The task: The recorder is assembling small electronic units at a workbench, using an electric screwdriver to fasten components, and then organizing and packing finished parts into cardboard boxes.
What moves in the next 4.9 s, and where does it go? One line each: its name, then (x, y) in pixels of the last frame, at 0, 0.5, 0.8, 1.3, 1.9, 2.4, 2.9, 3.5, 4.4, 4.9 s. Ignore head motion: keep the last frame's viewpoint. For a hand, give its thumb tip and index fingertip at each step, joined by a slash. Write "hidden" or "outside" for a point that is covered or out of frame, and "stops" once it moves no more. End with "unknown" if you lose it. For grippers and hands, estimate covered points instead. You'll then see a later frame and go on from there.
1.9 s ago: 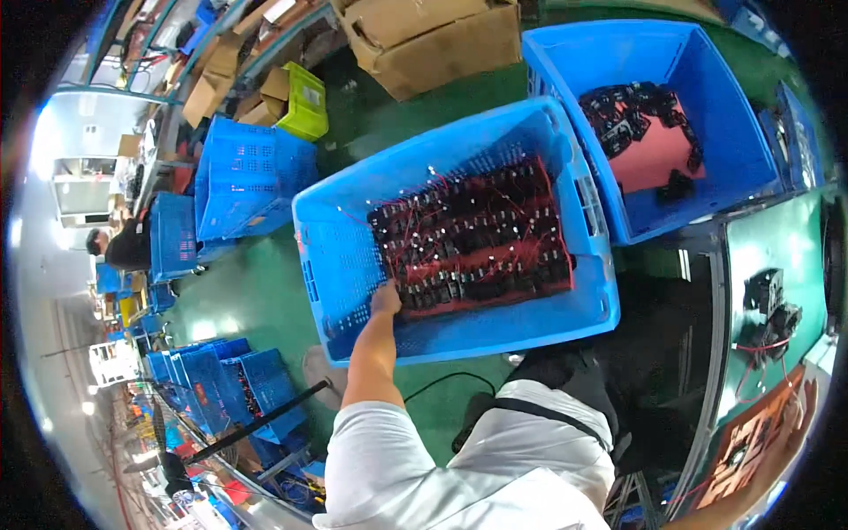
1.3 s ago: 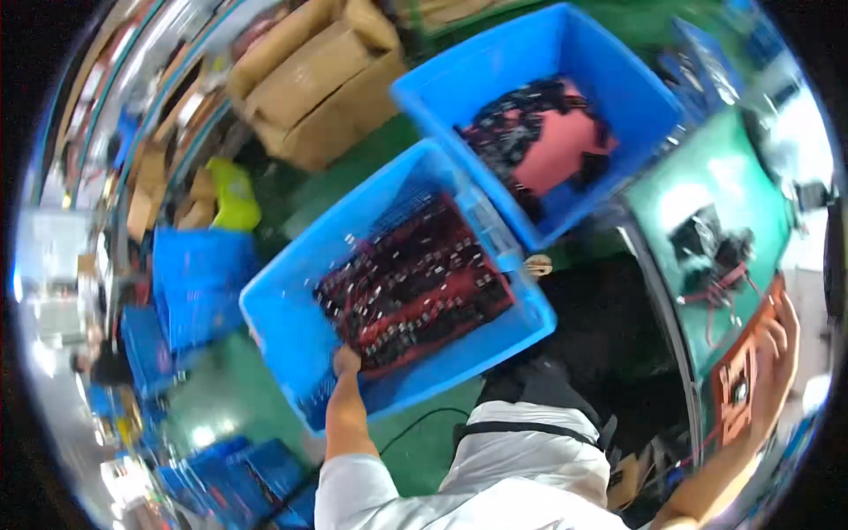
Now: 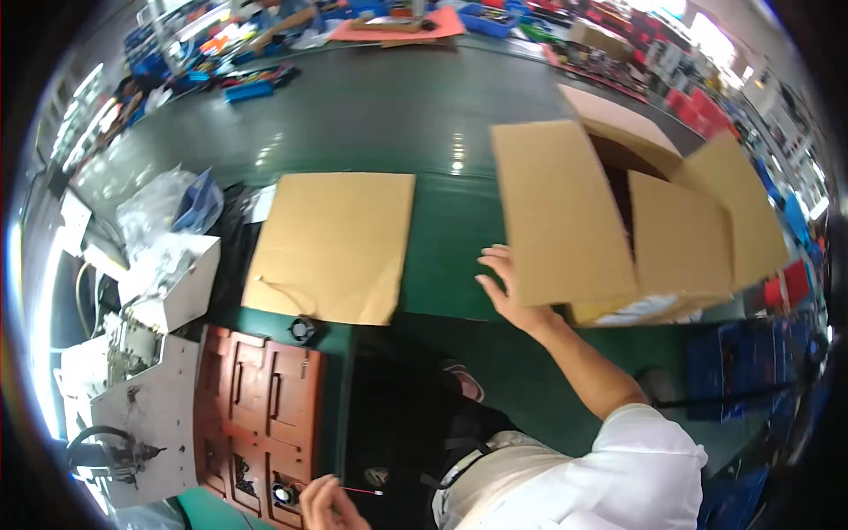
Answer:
left hand: (334, 488)/(333, 479) (362, 411)/(362, 402) (445, 267)/(450, 257) (645, 245)/(660, 223) (707, 260)/(712, 259) (739, 435)/(740, 433) outside (713, 482)/(711, 479) (734, 441)/(731, 442) unknown
right hand: (481, 279)/(485, 259) (477, 288)/(481, 259) (483, 312)/(488, 289) (494, 371)/(489, 373) (493, 489)/(484, 493) outside outside outside outside outside

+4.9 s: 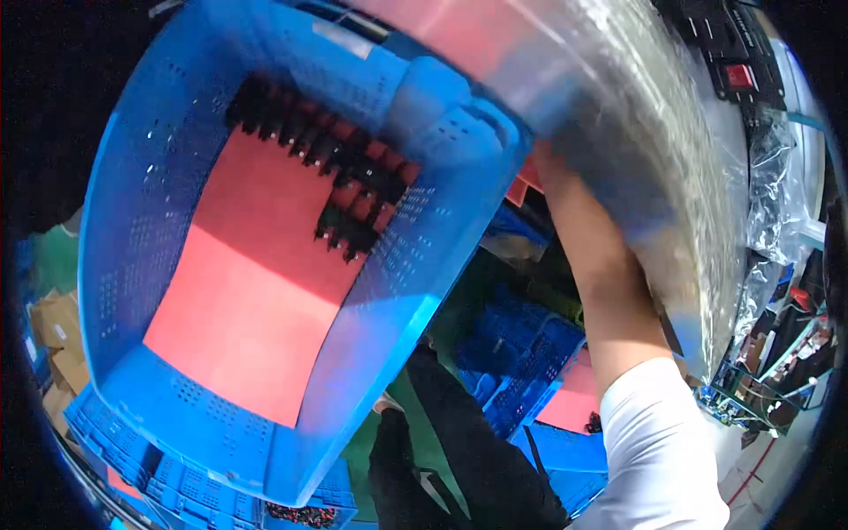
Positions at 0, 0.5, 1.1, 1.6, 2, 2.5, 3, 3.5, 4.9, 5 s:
stack of pink foam sheets: (525, 179) (532, 161) (508, 174) (477, 157) (543, 121) (606, 269) outside outside outside outside
right hand: (511, 94)/(513, 90) (540, 95)/(547, 88) (479, 109)/(487, 90) (444, 187)/(452, 137) (462, 124)/(462, 103) (577, 294)/(588, 275) outside outside/(606, 529) outside outside

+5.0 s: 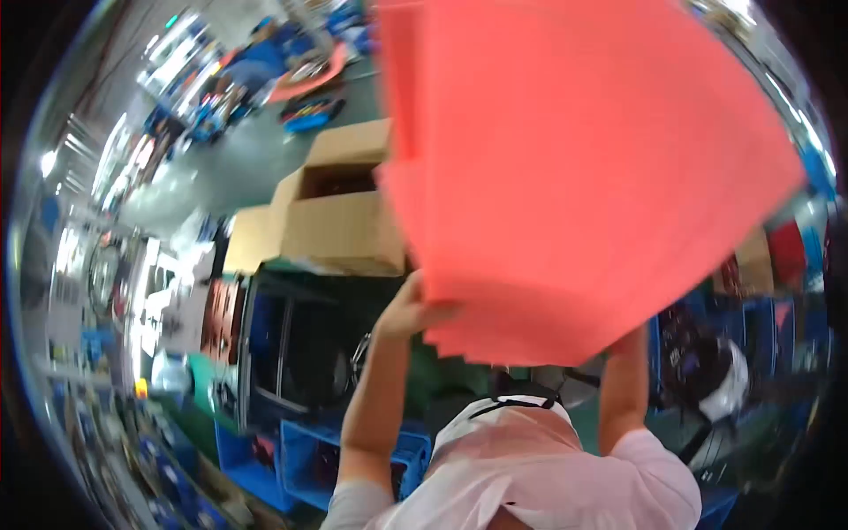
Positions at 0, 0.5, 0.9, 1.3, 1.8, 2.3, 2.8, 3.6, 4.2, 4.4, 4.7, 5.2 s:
stack of pink foam sheets: (570, 166) (584, 99) (582, 169) (621, 161) (617, 97) (520, 264) (514, 267) (518, 262) (509, 265) (508, 261) stops
left hand: (453, 300)/(462, 269) (505, 194)/(504, 179) (512, 203)/(509, 177) (542, 196)/(537, 170) (495, 264)/(488, 250) (440, 283)/(437, 279) (435, 303)/(435, 295) (446, 270)/(439, 255) (435, 277)/(417, 259) (433, 270)/(415, 253) (434, 265)/(417, 249) (427, 266)/(411, 249)
right hand: (633, 256)/(627, 237) (647, 213)/(670, 186) (629, 257)/(646, 236) (638, 234)/(640, 222) (670, 177)/(675, 173) (541, 305)/(536, 304) (524, 306)/(521, 310) (527, 307)/(535, 305) (508, 308)/(508, 310) (506, 304)/(506, 305) (510, 297)/(509, 300) (514, 303)/(521, 302)

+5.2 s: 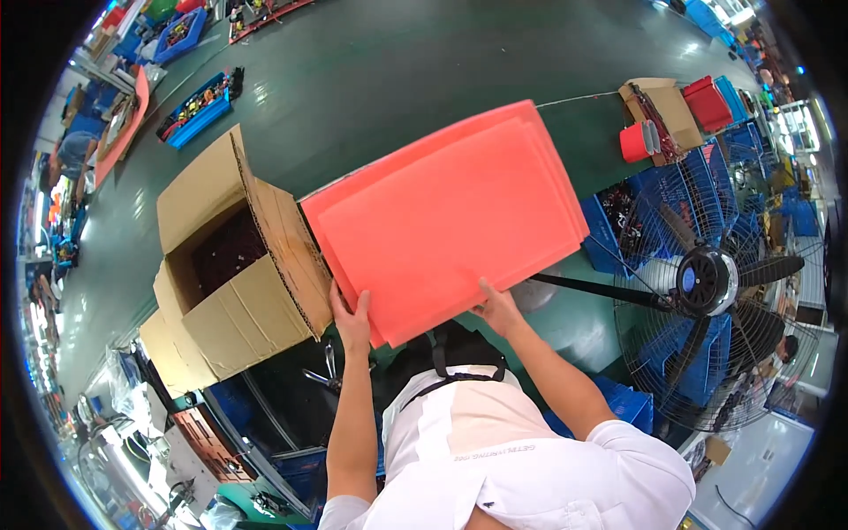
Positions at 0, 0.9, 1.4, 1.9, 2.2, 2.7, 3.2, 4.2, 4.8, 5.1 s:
stack of pink foam sheets: (447, 221) (441, 220) (440, 221) (450, 216) (443, 211) (360, 282) (360, 282) (360, 282) (360, 282) hidden
single pink foam sheet: hidden hidden hidden hidden hidden (374, 137) (336, 480) (422, 429) (363, 489) (363, 489)
left hand: (368, 291)/(335, 277) (367, 280)/(333, 266) (375, 284)/(341, 272) (388, 285)/(350, 272) (387, 285)/(364, 272) (285, 344)/(194, 331) (372, 497)/(370, 504) (469, 431)/(472, 436) (306, 519)/(313, 517) (309, 520)/(320, 518)
right hand: (482, 277)/(482, 266) (482, 262)/(479, 262) (488, 261)/(485, 261) (499, 268)/(508, 264) (515, 218)/(543, 200) (552, 163)/(556, 148) (316, 444)/(304, 440) (334, 441)/(329, 435) (321, 445)/(318, 438) (287, 439)/(285, 432)

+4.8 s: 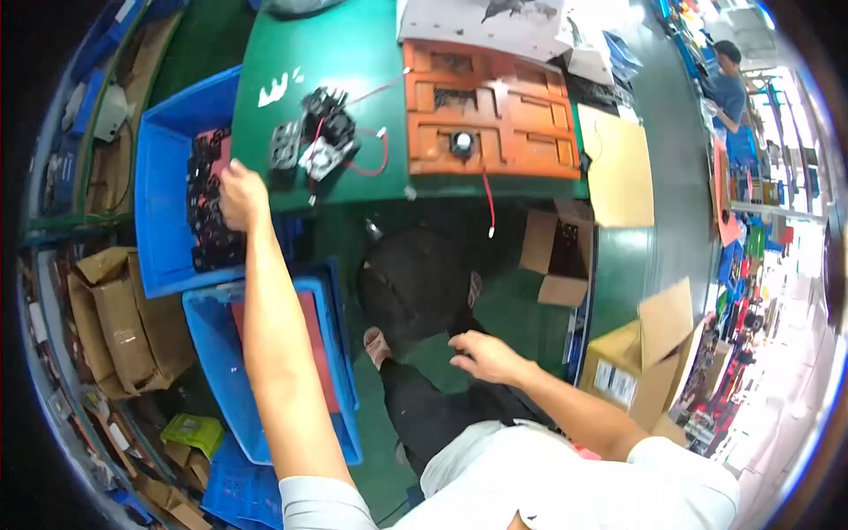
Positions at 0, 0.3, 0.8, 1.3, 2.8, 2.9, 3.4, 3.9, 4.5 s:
black fan assembly with red wire: (285, 146) (285, 146) hidden hidden (301, 126) (302, 127) (279, 134) (261, 104) (268, 104)
black fan assembly with red wire: (330, 117) (330, 117) hidden hidden (335, 100) (334, 97) (317, 62) (276, 96) (281, 98)
left hand: (235, 159)/(229, 166) (227, 156)/(220, 173) (218, 169)/(213, 183) (218, 171)/(212, 180) (303, 133)/(280, 105) (309, 136)/(285, 107) (277, 126)/(272, 112) (264, 105)/(263, 96) (291, 114)/(257, 86)
right hand: (457, 360)/(457, 343) (483, 307)/(482, 293) (579, 224)/(585, 208) (589, 187)/(599, 159) (342, 126)/(351, 87) (345, 122)/(352, 82) (322, 69)/(315, 60) (279, 107)/(290, 107) (319, 88)/(322, 54)

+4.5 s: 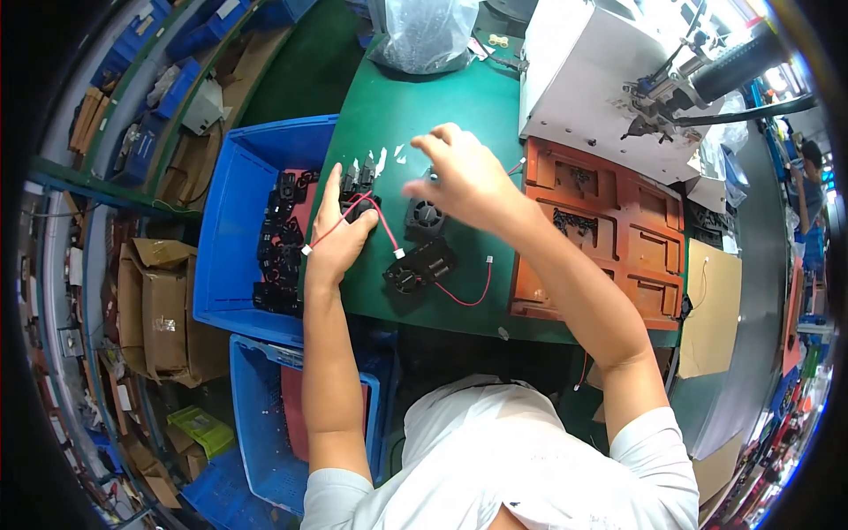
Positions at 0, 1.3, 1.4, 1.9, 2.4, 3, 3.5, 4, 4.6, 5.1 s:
black fan assembly with red wire: (348, 192) (377, 197) (380, 198) (383, 188) (369, 185) (374, 185) (373, 189) (379, 186) (388, 186) (340, 235)
black fan assembly with red wire: (364, 188) (387, 187) (389, 188) (394, 182) (388, 194) (391, 195) (388, 193) (391, 194) (401, 189) (352, 237)
black fan assembly with red wire: (427, 212) (405, 181) (409, 184) (403, 194) (406, 207) (402, 200) (399, 195) (396, 199) (418, 204) (318, 316)
black fan assembly with red wire: (420, 266) (420, 266) (420, 266) (421, 267) (422, 225) (417, 227) (417, 215) (415, 214) (422, 207) (372, 253)
left hand: (372, 214)/(339, 167) (404, 221)/(375, 152) (401, 220)/(382, 152) (392, 218)/(382, 152) (392, 214)/(371, 155) (404, 215)/(366, 163) (390, 210)/(370, 166) (376, 202)/(366, 176) (413, 239)/(380, 157) (390, 266)/(304, 211)
right hand: (407, 194)/(416, 149) (403, 194)/(404, 172) (405, 196)/(407, 172) (454, 286)/(420, 246) (432, 225)/(422, 183) (426, 225)/(413, 172) (425, 216)/(416, 164) (422, 214)/(421, 176) (425, 214)/(420, 168) (460, 270)/(464, 203)

